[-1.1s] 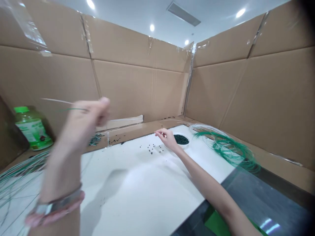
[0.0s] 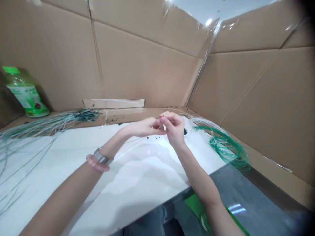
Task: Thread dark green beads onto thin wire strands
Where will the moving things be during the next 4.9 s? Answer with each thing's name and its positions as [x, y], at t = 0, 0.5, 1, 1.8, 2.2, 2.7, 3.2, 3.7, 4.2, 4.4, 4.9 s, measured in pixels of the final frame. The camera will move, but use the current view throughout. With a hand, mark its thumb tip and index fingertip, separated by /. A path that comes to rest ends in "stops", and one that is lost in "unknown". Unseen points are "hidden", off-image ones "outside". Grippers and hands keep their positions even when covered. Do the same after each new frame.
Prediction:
pair of thin green and white wire strands: [140, 138] [147, 142] [147, 142] [150, 141] [150, 144] [148, 141] [109, 136] [71, 144] hidden hidden hidden
dark green bead: hidden hidden hidden hidden hidden hidden [101, 84] [49, 70] [59, 75] [59, 76] [68, 82]
left hand: [164, 131]/[160, 132] [158, 115]/[158, 117] [157, 117]/[157, 118] [161, 112]/[160, 115] [142, 128]/[140, 128] [141, 123]/[140, 122] [100, 79]/[99, 73] unknown
right hand: [161, 117]/[159, 120] [156, 117]/[156, 120] [155, 118]/[155, 120] [161, 114]/[161, 115] [155, 116]/[156, 120] [154, 114]/[154, 118] [113, 76]/[112, 79] [86, 90]/[65, 83] unknown

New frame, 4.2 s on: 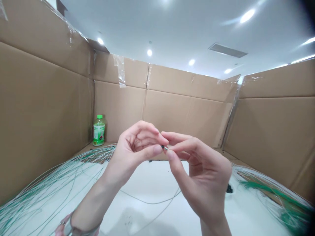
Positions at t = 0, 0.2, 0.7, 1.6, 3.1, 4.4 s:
pair of thin green and white wire strands: [170, 199] [173, 199] [175, 198] [175, 190] [170, 191] [170, 184]
left hand: [163, 147]/[159, 135] [164, 147]/[158, 136] [164, 148]/[159, 139] [168, 149]/[160, 142] [165, 146]/[163, 142] [163, 138]/[165, 142]
right hand: [165, 155]/[166, 156] [167, 159]/[168, 162] [167, 157]/[168, 159] [169, 155]/[168, 155] [171, 148]/[165, 154] [168, 147]/[167, 152]

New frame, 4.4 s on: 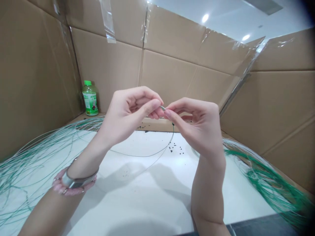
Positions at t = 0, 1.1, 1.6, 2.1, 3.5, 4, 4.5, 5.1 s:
pair of thin green and white wire strands: [164, 148] [190, 145] [206, 153] [198, 156] [187, 165] [184, 164] [176, 171] [177, 167]
dark green bead: hidden hidden hidden [180, 113] [170, 115] [167, 111] [164, 107] [164, 107]
left hand: [161, 100]/[163, 106] [173, 145]/[170, 143] unknown
right hand: [166, 113]/[165, 117] [186, 109]/[188, 111] [185, 109]/[187, 113] [194, 100]/[193, 103] [173, 125]/[175, 124] [170, 121]/[170, 120] [174, 117]/[170, 119] [175, 113]/[171, 120]

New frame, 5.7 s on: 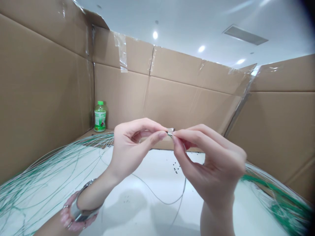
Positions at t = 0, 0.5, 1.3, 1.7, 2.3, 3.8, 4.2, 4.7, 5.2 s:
pair of thin green and white wire strands: [180, 197] [182, 200] [188, 197] [181, 193] [185, 191] [210, 185] [197, 196] [189, 191] [188, 190]
right hand: [177, 139]/[174, 146] [178, 139]/[172, 145] [171, 143]/[174, 134] [167, 136]/[168, 126] [171, 133]/[169, 136] [196, 128]/[198, 132] [185, 136]/[188, 139] [177, 137]/[177, 139] [177, 139]/[178, 140]

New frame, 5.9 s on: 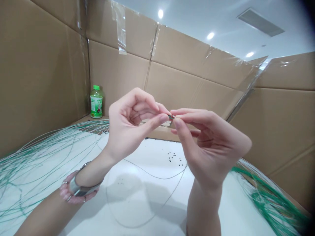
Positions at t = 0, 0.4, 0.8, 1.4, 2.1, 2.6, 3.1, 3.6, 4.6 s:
dark green bead: [170, 117] [171, 119] [173, 122] [172, 123] [169, 120] [170, 121] [170, 121] [171, 121] [173, 123]
left hand: [168, 116]/[161, 112] [172, 120]/[160, 116] [173, 125]/[165, 120] [168, 124]/[170, 118] [168, 120]/[162, 117] [167, 122]/[161, 119] [165, 123]/[161, 121] [167, 118]/[157, 120] [166, 120]/[160, 123]
right hand: [175, 124]/[175, 121] [174, 127]/[172, 122] [177, 129]/[172, 127] [183, 124]/[172, 132] [179, 125]/[170, 128] [179, 125]/[171, 127] [182, 123]/[170, 129] [178, 124]/[173, 129] [178, 127]/[173, 131]

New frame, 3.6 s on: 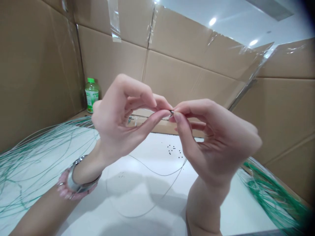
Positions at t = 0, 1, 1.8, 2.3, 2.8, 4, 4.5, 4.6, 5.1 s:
pair of thin green and white wire strands: [179, 170] [180, 171] [180, 167] [180, 168] [179, 170] [204, 166] [217, 167] [218, 168] [198, 191]
right hand: [179, 116]/[174, 120] [179, 119]/[174, 123] [175, 121]/[176, 117] [176, 117]/[173, 118] [171, 116]/[169, 121] [193, 107]/[198, 115] [202, 105]/[218, 117] [205, 104]/[225, 117] [171, 138]/[173, 145]

